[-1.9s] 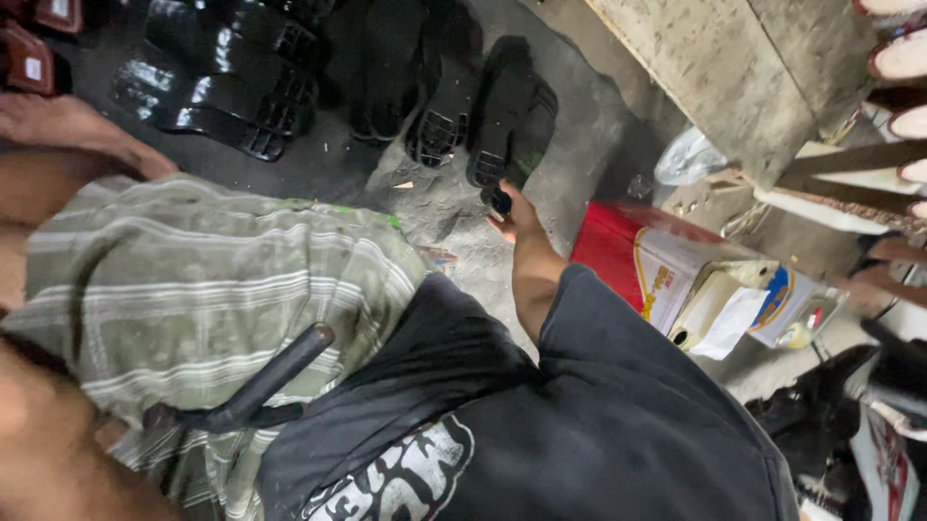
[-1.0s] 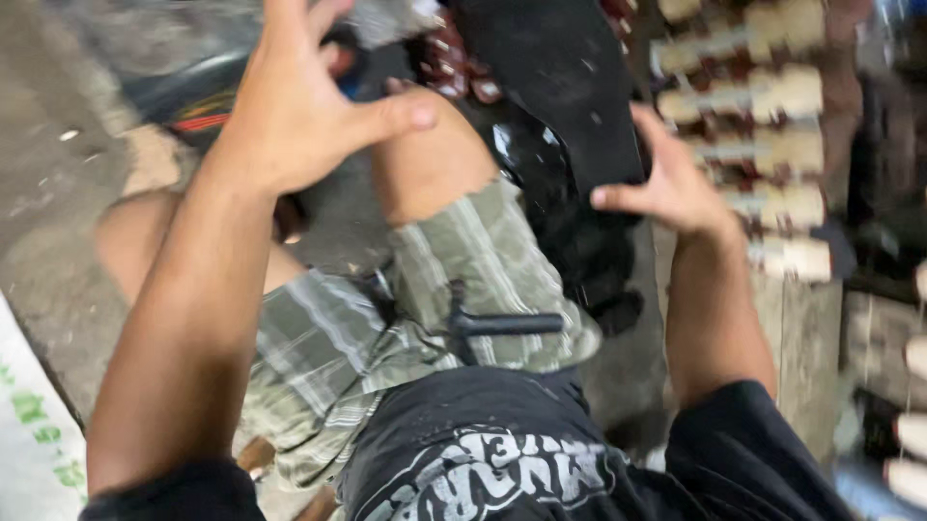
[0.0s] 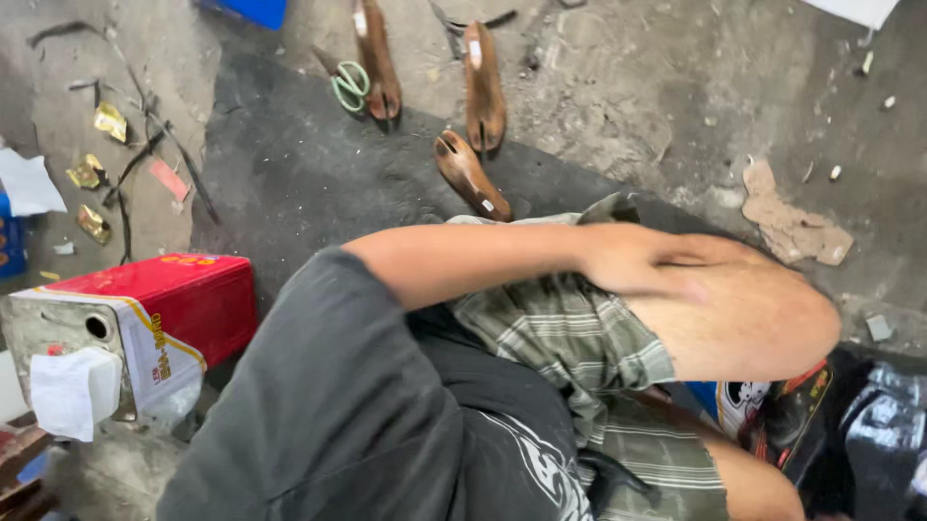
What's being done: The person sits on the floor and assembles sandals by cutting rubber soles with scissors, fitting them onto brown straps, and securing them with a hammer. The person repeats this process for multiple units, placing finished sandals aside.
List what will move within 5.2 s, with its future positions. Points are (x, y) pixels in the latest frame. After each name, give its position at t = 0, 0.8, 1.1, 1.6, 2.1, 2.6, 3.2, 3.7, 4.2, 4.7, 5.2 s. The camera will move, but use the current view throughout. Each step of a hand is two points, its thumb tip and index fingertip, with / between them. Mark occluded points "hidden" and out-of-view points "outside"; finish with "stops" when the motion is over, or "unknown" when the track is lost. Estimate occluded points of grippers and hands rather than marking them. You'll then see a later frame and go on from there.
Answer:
green-handled scissors: (345, 80) (333, 105) (381, 127) outside outside outside outside outside outside outside outside
black rubber sole: hidden hidden hidden hidden outside outside (787, 440) (767, 457) (845, 493) (851, 520) (853, 471)
left hand: (681, 293)/(703, 257) (364, 122)/(325, 87) (398, 116)/(384, 119) (696, 381)/(711, 384) outside outside (779, 443)/(810, 412) (744, 464)/(789, 444) (817, 512)/(859, 506) outside outside
right hand: (754, 435)/(786, 423) (656, 459)/(662, 455) (678, 477)/(685, 475) (775, 448)/(794, 417) outside outside (725, 501)/(798, 514) (734, 513)/(802, 516) outside outside outside

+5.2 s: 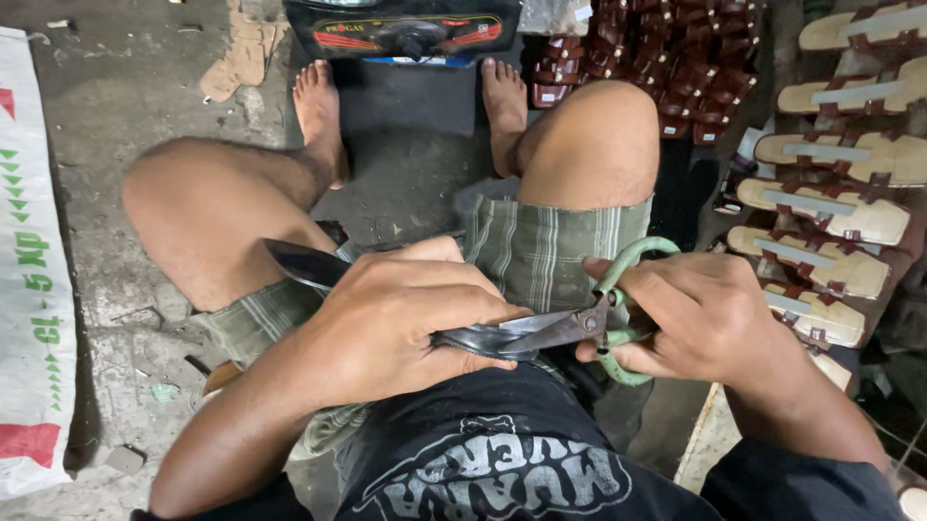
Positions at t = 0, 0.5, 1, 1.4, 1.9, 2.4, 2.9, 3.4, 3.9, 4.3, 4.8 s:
green-handled scissors: (597, 320) (618, 323) (673, 301) (554, 317) (549, 321) (541, 296) (561, 291) (583, 301) (594, 313) (604, 314) (615, 27)
black rubber sole: (398, 301) (354, 270) (340, 72) (217, 195) (253, 218) (417, 225) (442, 270) (452, 288) (477, 310) (409, 281) (437, 191)
left hand: (500, 373)/(512, 314) (475, 368)/(531, 307) (331, 198)/(265, 129) (416, 296)/(409, 263) (457, 341)/(452, 301) (359, 186)/(347, 132) (435, 271)/(436, 244) (445, 290)/(452, 265) (499, 325)/(509, 297) (500, 326)/(518, 303) (388, 176)/(358, 123)
right hand: (588, 344)/(600, 262) (636, 346)/(637, 274) (637, 346)/(637, 261) (530, 343)/(535, 275) (534, 365)/(533, 289) (516, 317)/(530, 276) (536, 321)/(559, 253) (571, 340)/(583, 266) (583, 348)/(599, 270) (612, 345)/(611, 276) (608, 51)/(635, 43)

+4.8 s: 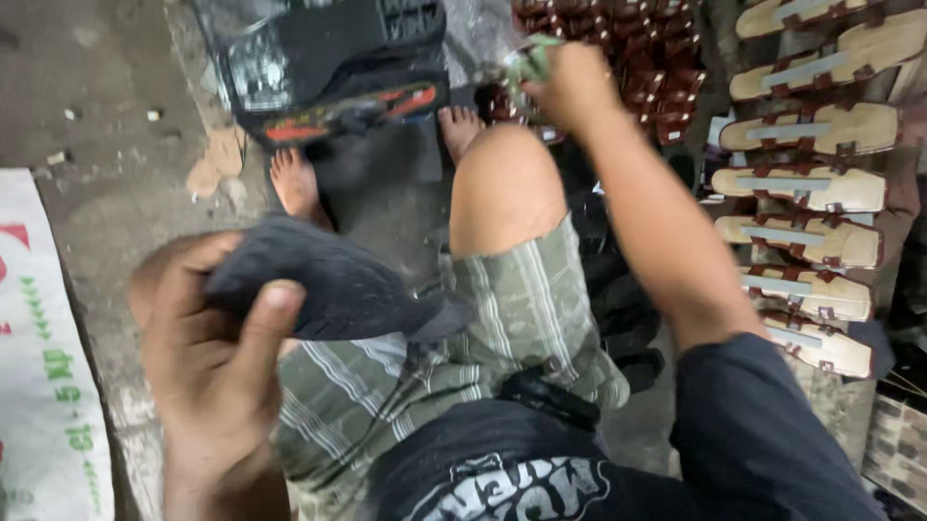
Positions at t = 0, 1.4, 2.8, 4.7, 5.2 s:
green-handled scissors: (524, 67) (502, 74) stops
black rubber sole: (340, 287) outside hidden (516, 260) (516, 260)
brown-strapped sandal upper: (808, 343) (808, 343) hidden hidden outside
left hand: (285, 288)/(251, 244) outside (313, 135)/(295, 109) (412, 151)/(359, 83) (403, 149)/(355, 89)
right hand: (525, 89)/(549, 75) outside (752, 226)/(778, 216) unknown

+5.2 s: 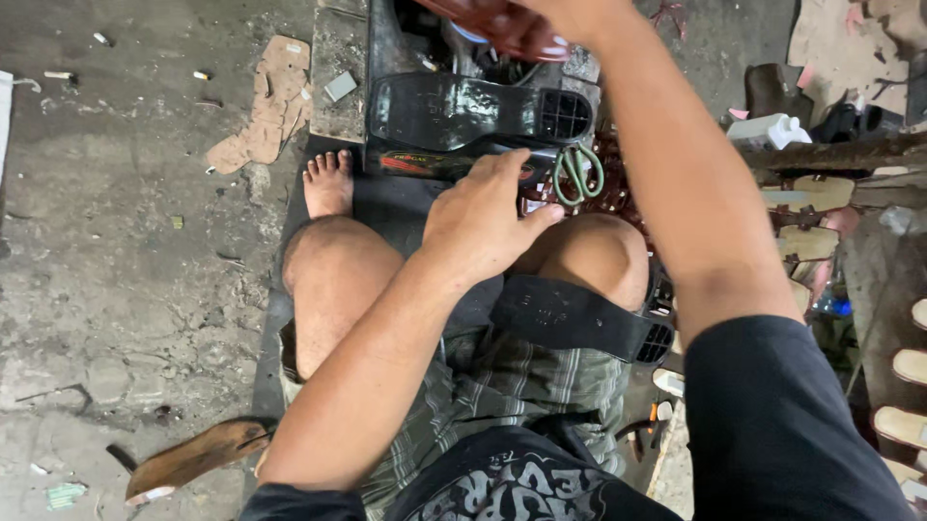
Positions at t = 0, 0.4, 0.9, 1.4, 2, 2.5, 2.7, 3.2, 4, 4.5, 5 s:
black rubber sole: (558, 314) (558, 314) (558, 314) (558, 314) (774, 408) (531, 436) (522, 428) (524, 435) (515, 444) (532, 389) (550, 397)
brown-strapped sandal upper: (495, 25) (484, 113) (461, 299) (466, 396) (483, 401) (491, 409) (484, 420) (479, 427) (469, 444) (515, 352) (522, 363)
left hand: (555, 214)/(518, 152) (543, 148)/(465, 62) (517, 316)/(490, 259) (481, 358)/(469, 324) (478, 368)/(481, 322) (482, 433)/(514, 366) (476, 453)/(518, 382) (487, 464)/(526, 395) (504, 449)/(496, 380) (454, 473)/(429, 389) (527, 457)/(496, 420)

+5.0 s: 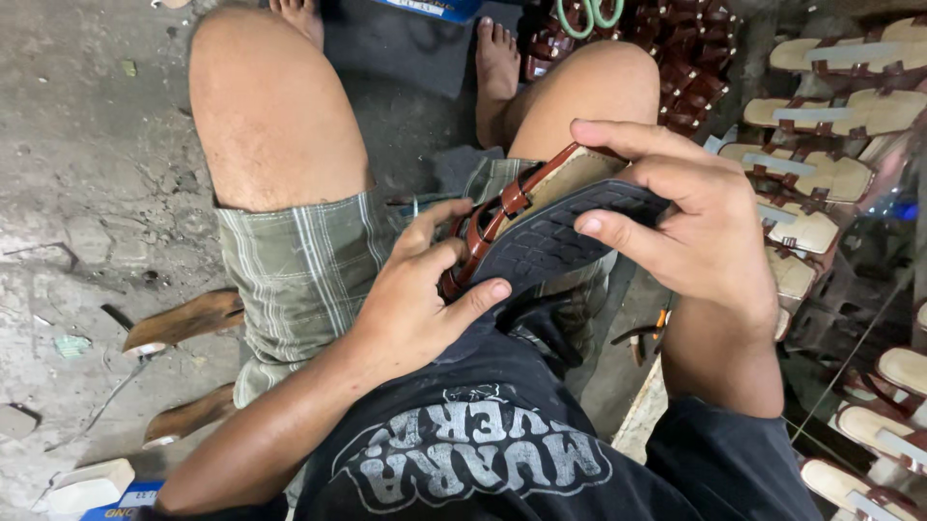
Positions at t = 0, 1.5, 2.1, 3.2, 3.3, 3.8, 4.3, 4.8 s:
black rubber sole: (543, 243) (544, 275) (529, 267) (610, 123) (610, 123) (611, 148) (526, 164) (522, 171)
brown-strapped sandal upper: (514, 205) (540, 238) (518, 241) (561, 144) (561, 143) (525, 157) (508, 177) (504, 184)
left hand: (504, 290)/(474, 256) (506, 276)/(505, 240) (514, 266)/(504, 230) (607, 144)/(590, 120) (606, 143)/(589, 119) (613, 164)/(612, 146) (608, 197)/(606, 180) (600, 214)/(609, 185)
right hand: (586, 223)/(611, 203) (589, 271)/(615, 245) (598, 254)/(650, 218) (637, 159)/(653, 131) (635, 155)/(650, 133) (636, 173)/(640, 142) (608, 204)/(628, 165) (593, 205)/(613, 174)

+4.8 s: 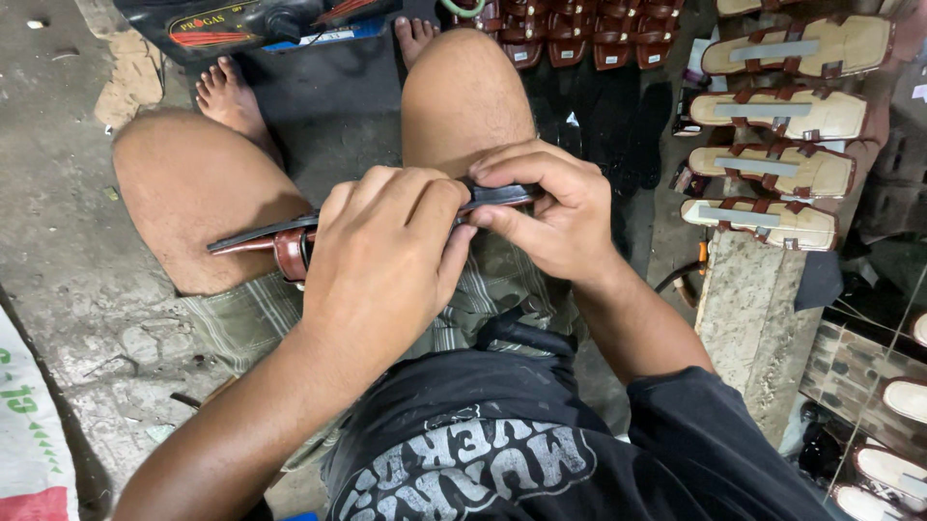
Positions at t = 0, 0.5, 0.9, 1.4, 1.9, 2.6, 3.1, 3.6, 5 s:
black-handled hammer: (524, 336) (524, 336) (519, 331) (515, 327) (511, 323) (550, 378) (500, 413) (488, 382) (576, 215)
black rubber sole: (380, 214) (446, 230) (462, 313) (393, 354) (281, 347) (322, 392) (327, 410) (320, 378) (388, 234)
brown-strapped sandal upper: (362, 234) (430, 256) (426, 341) (389, 392) (313, 386) (330, 424) (321, 433) (329, 407) (399, 282)
left hand: (466, 233)/(457, 205) (469, 247)/(450, 234) (451, 332)/(415, 289) (400, 380)/(350, 332) (295, 369)/(262, 307) (364, 429)/(322, 359) (381, 430)/(332, 377) (374, 394)/(317, 344) (324, 320)/(305, 280)
right hand: (477, 215)/(486, 177) (535, 236)/(524, 188) (496, 360)/(473, 298) (432, 389)/(396, 323) (507, 349)/(486, 313) (487, 385)/(490, 365) (384, 427)/(378, 410) (388, 388)/(389, 378) (494, 234)/(506, 176)

